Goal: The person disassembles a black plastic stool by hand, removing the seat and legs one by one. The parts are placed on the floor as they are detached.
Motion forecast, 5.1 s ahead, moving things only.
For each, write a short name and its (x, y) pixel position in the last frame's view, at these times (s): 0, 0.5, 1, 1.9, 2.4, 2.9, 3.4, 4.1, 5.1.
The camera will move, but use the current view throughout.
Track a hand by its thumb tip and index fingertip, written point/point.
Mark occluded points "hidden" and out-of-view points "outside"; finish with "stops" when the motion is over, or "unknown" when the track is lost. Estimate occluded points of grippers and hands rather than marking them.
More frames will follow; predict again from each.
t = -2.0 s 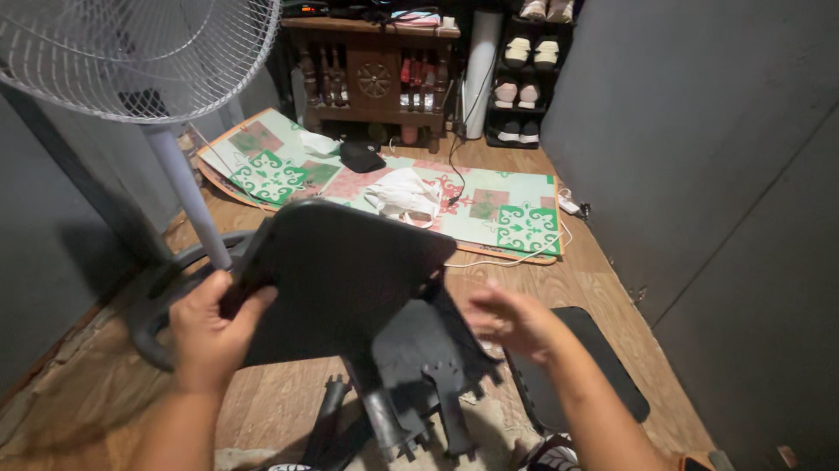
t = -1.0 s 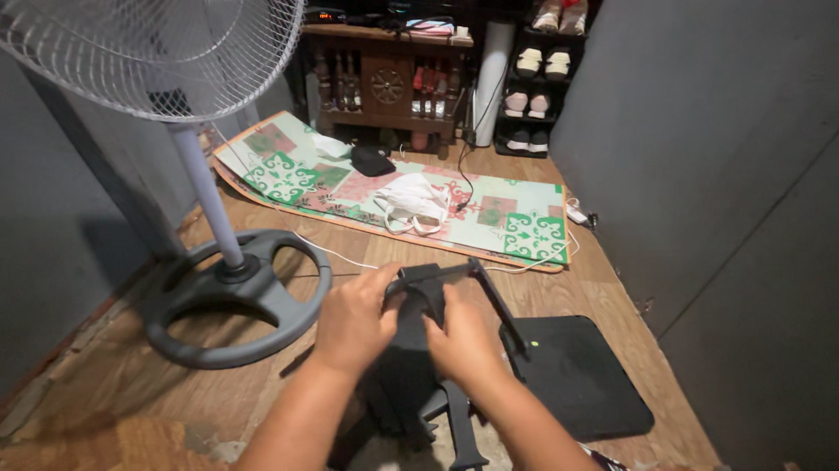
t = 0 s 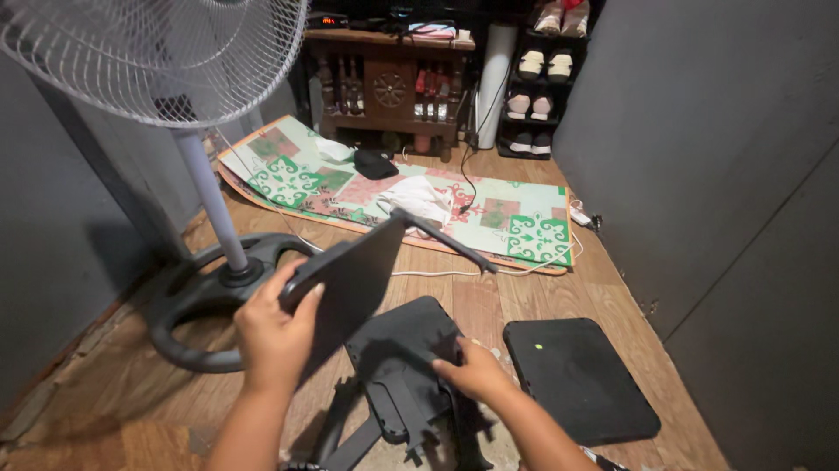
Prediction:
black square plastic panel: (343, 290) (370, 311) (421, 261) (422, 251) (428, 262) (423, 265) (393, 286) (378, 364) (444, 344)
black square plastic panel: (400, 353) (400, 353) (400, 353) (400, 353) (400, 353) (400, 353) (400, 353) (400, 353) (380, 352)
black plastic leg: (448, 242) (486, 263) (424, 297) (426, 288) (418, 299) (418, 309) (418, 342) (470, 393) hidden
black plastic leg: (465, 412) (460, 428) (460, 428) (460, 428) (460, 428) (460, 428) (460, 428) hidden hidden
left hand: (317, 286)/(301, 261) (330, 347)/(318, 309) (405, 311)/(409, 246) (397, 295)/(401, 255) (390, 298)/(394, 261) (391, 313)/(387, 279) (379, 285)/(359, 272) (309, 342)/(305, 331) (385, 396)/(387, 401)
right hand: (433, 362)/(448, 343) (468, 275)/(468, 283) (413, 328)/(429, 296) (417, 317)/(433, 287) (420, 321)/(438, 291) (416, 348)/(427, 306) (418, 375)/(431, 339) (480, 377)/(471, 368) (484, 370)/(475, 364)

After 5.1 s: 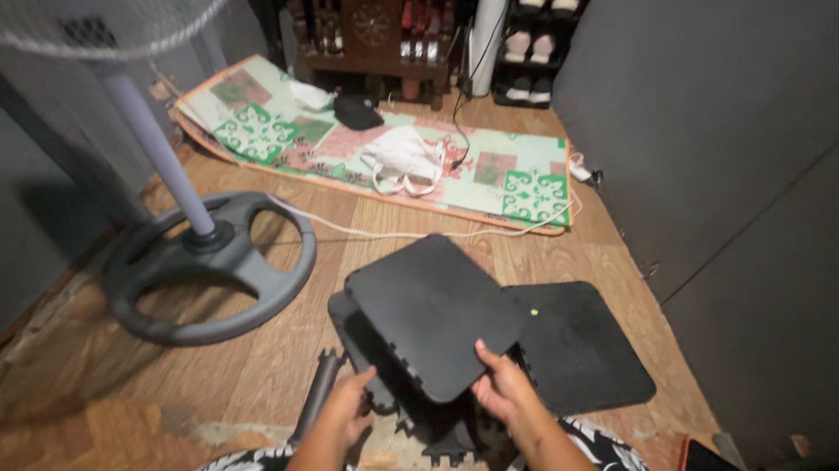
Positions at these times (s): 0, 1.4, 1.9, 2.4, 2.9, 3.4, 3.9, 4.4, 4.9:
black square plastic panel: (435, 314) (400, 341) (470, 297) (481, 276) (438, 295) (304, 333) (289, 355) (297, 353) (287, 357)
black square plastic panel: (361, 343) (364, 397) (429, 341) (447, 315) (404, 346) (292, 367) (293, 387) (266, 401) (228, 423)
black plastic panel with green sticker: (579, 347) (579, 347) (579, 347) (579, 347) (579, 347) (579, 347) (579, 347) (579, 347) (558, 308)
black plastic leg: (317, 396) (317, 396) (323, 377) (356, 362) (381, 349) (413, 332) stops
black plastic leg: (344, 421) (344, 421) (344, 421) (364, 366) (409, 352) (458, 336) (447, 329) stops
left hand: (373, 368)/(375, 371) (358, 354)/(368, 347) (347, 390)/(312, 345) (357, 402)/(338, 365) (391, 315)/(388, 320) (256, 362)/(244, 348) (239, 388)/(226, 378) (261, 383)/(228, 368) (297, 366)/(273, 346)
right hand: (479, 341)/(469, 333) (478, 355)/(458, 344) (524, 338)/(509, 325) (534, 329)/(520, 316) (488, 336)/(476, 328) (493, 356)/(489, 361) (482, 383)/(501, 367) (552, 361)/(561, 356) (551, 337)/(550, 337)

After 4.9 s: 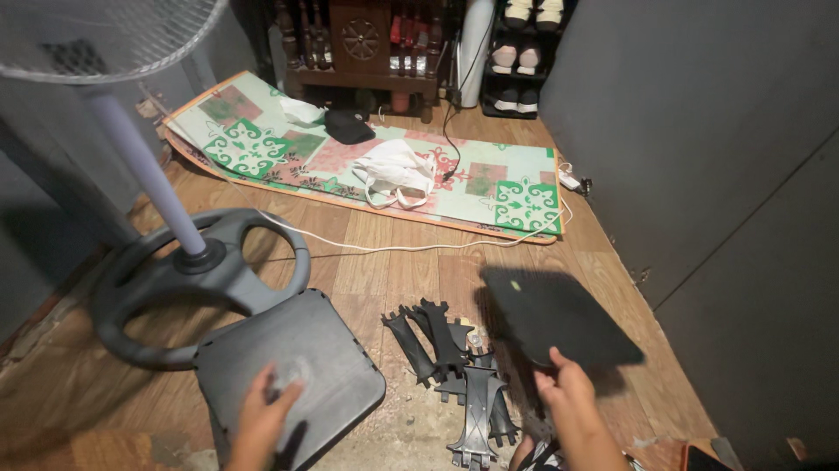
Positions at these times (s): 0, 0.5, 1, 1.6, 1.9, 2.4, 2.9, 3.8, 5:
black square plastic panel: (291, 377) outside stops
black plastic panel with green sticker: (560, 318) (389, 342) (411, 340) (423, 343) (357, 333) (306, 317) (327, 324) (374, 338) (416, 337)
black plastic leg: (477, 416) (477, 416) (477, 416) (477, 416) (477, 416) (477, 416) (478, 431) (559, 378) (556, 361)
left hand: (298, 384)/(273, 364) (317, 376)/(352, 354) (315, 370)/(348, 364) (329, 375)/(350, 380) (284, 379)/(287, 363) (252, 383)/(248, 365) (274, 386)/(281, 366) (290, 385)/(306, 364) (333, 330)/(282, 276)
right hand: (553, 347)/(552, 347) (460, 386)/(452, 381) (486, 379)/(475, 370) (506, 364)/(492, 362) (527, 349)/(521, 346) (476, 413)/(472, 393) (476, 408)/(477, 403) (541, 344)/(541, 301) (535, 315)/(522, 323)

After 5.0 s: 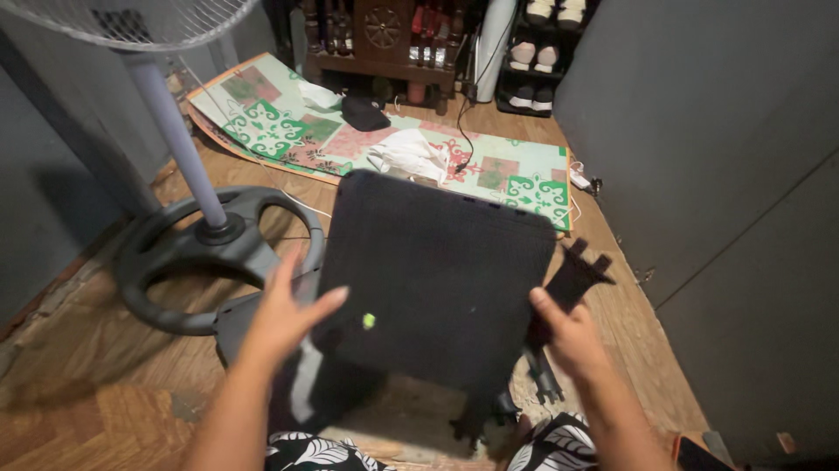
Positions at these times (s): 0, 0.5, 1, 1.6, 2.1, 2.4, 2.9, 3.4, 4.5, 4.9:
black plastic panel with green sticker: (433, 281) (460, 331) (445, 324) (448, 322) (450, 324) (454, 331) (452, 276) (428, 300) (380, 279) (424, 307)
black plastic leg: (557, 301) (565, 247) (528, 246) (507, 250) (522, 265) (522, 269) (487, 261) (453, 293) (331, 334) (559, 300)
left hand: (345, 294)/(299, 241) (436, 311)/(446, 273) (410, 297)/(406, 266) (361, 268)/(404, 249) (374, 282)/(403, 268) (382, 288)/(417, 274) (315, 226)/(373, 264) (323, 287)/(359, 300) (273, 320)/(302, 282) (175, 273)/(329, 274)
right hand: (536, 294)/(523, 303) (547, 263)/(541, 258) (517, 227)/(514, 213) (480, 235)/(485, 213) (516, 246)/(490, 248) (513, 243)/(471, 264) (458, 238)/(425, 271) (388, 289)/(380, 336) (475, 332)/(462, 319) (533, 262)/(519, 238)

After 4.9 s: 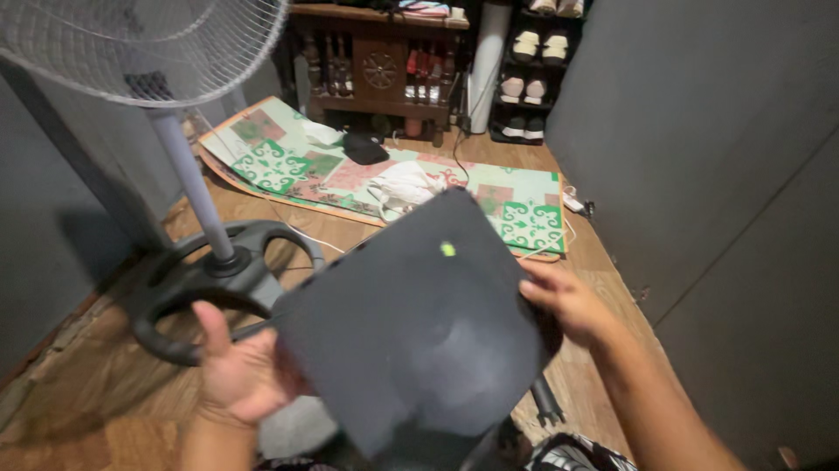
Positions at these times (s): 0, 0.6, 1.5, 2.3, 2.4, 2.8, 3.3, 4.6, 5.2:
black plastic panel with green sticker: (419, 334) (315, 321) (314, 336) (365, 321) (372, 324) (389, 330) (392, 332) (389, 320) (388, 321)
black plastic leg: (540, 321) (444, 300) (416, 284) (478, 272) (491, 273) (532, 276) (546, 282) (534, 276) (540, 270)
black plastic leg: hidden (481, 417) (480, 410) (482, 364) (483, 355) (466, 307) (450, 314) (442, 329) (451, 321)
left hand: (192, 308)/(330, 305) (261, 380)/(276, 359) (280, 393)/(286, 369) (345, 374)/(345, 347) (353, 381)/(350, 346) (377, 394)/(373, 350) (400, 410)/(391, 354) (419, 413)/(398, 344) (408, 396)/(393, 343)
right hand: (521, 287)/(507, 265) (517, 327)/(512, 317) (480, 411)/(471, 396) (484, 360)/(469, 339) (508, 363)/(472, 329) (484, 282)/(469, 267) (474, 263)/(432, 278) (483, 278)/(453, 295) (490, 282)/(448, 300)

